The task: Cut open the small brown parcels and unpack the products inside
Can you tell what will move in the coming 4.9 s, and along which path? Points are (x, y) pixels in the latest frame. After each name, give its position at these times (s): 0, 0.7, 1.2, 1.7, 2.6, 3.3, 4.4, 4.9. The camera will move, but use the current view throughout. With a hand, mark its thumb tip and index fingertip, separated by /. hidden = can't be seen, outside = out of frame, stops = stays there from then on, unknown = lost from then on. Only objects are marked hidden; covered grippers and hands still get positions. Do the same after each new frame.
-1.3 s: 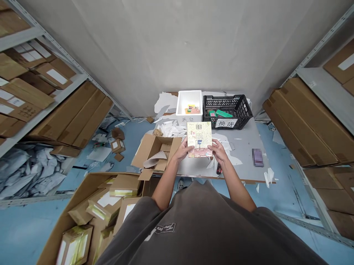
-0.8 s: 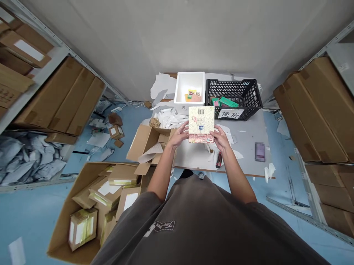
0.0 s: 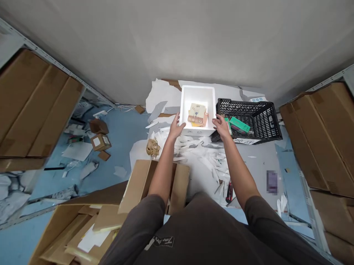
open empty cardboard box: (157, 187) (165, 180) (171, 180) (198, 165) (295, 240) (254, 212) stops
small brown parcel with yellow tape: (126, 260) (126, 260) (126, 260) (126, 260) (126, 260) (126, 260) (127, 263) (131, 251)
left hand: (185, 122)/(177, 111) (158, 211)/(157, 201) (169, 221)/(168, 214) (196, 230)/(201, 223) outside (264, 231)/(274, 218) outside/(116, 259) (134, 260)/(124, 244)
right hand: (212, 119)/(214, 114) (177, 210)/(174, 194) (186, 215)/(181, 209) (215, 224)/(214, 222) outside (306, 242)/(312, 230) outside (137, 243)/(127, 239)

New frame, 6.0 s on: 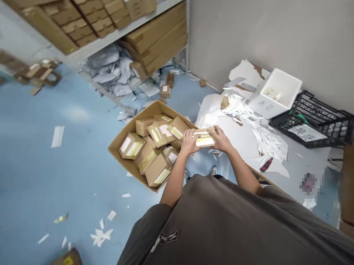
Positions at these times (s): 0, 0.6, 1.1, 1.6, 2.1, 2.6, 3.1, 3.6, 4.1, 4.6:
small brown parcel with yellow tape: (204, 138) (256, 141) (258, 135) (252, 132) (256, 137) (259, 137) (252, 138) (261, 137) (261, 137) (258, 138)
left hand: (200, 146)/(200, 136) (241, 145)/(247, 138) (242, 136)/(246, 131) (242, 145)/(248, 139) (252, 135)/(253, 128) (249, 138)/(250, 128) (239, 147)/(242, 137) (250, 136)/(251, 129) (249, 137)/(247, 127) (243, 144)/(250, 131)
right hand: (211, 146)/(207, 130) (249, 151)/(254, 139) (244, 145)/(256, 140) (245, 148)/(251, 141) (258, 140)/(259, 136) (256, 143)/(261, 138) (244, 152)/(248, 142) (259, 142)/(262, 136) (259, 144)/(265, 137) (258, 148)/(261, 143)

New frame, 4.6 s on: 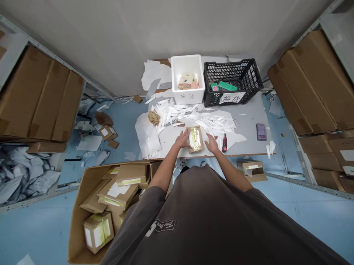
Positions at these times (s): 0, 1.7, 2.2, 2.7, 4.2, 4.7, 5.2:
red and black utility knife: (225, 143) hidden hidden hidden (215, 147) (215, 147) (218, 149)
left hand: (192, 149)/(190, 131) (197, 149)/(190, 132) (197, 149)/(190, 132) (197, 147)/(190, 132) (202, 154)/(203, 145) (200, 155)/(201, 146) (203, 150)/(202, 139)

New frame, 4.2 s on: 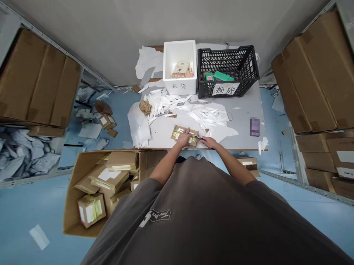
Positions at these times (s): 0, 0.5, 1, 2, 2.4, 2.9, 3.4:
left hand: (189, 147)/(191, 137) (188, 147)/(189, 139) (191, 142)/(191, 132) (192, 137)/(190, 129) (190, 135)/(190, 129) (190, 136)/(189, 130) (189, 137)/(186, 129)
right hand: (200, 140)/(201, 142) (198, 141)/(199, 142) (202, 142)/(204, 144) (200, 144)/(200, 143) (199, 143)/(200, 141) (209, 137)/(211, 135) unknown

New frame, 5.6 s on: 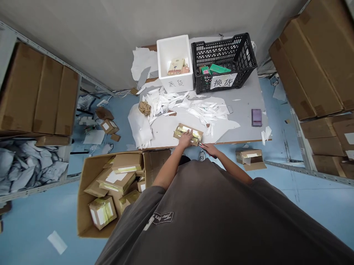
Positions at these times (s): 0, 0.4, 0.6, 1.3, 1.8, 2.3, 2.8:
red and black utility knife: hidden (211, 149) (210, 146) (206, 142) (207, 140) (204, 139) (204, 138)
left hand: (191, 146)/(193, 137) (193, 144)/(194, 134) (191, 142)/(193, 129) (194, 136)/(196, 128) stops

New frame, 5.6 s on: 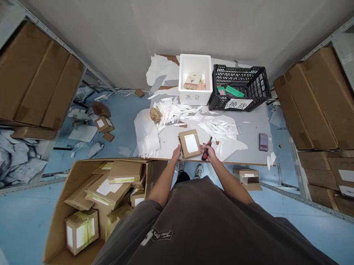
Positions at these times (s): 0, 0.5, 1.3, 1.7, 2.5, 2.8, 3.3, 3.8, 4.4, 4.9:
small brown parcel with yellow tape: (190, 144) (185, 137) (183, 139) (183, 138) (183, 138) (180, 142) (180, 142) stops
red and black utility knife: (206, 150) (198, 148) hidden hidden (197, 143) (199, 146) (196, 153) (195, 154) (203, 161) (196, 156)
right hand: (203, 146)/(202, 145) (195, 147)/(193, 142) (181, 133)/(183, 131) (182, 148)/(185, 143) (189, 145)/(197, 144) (196, 141)/(197, 143) (192, 152)/(195, 154) (190, 154)/(193, 156) (198, 155)/(200, 158) (194, 156)/(194, 155)

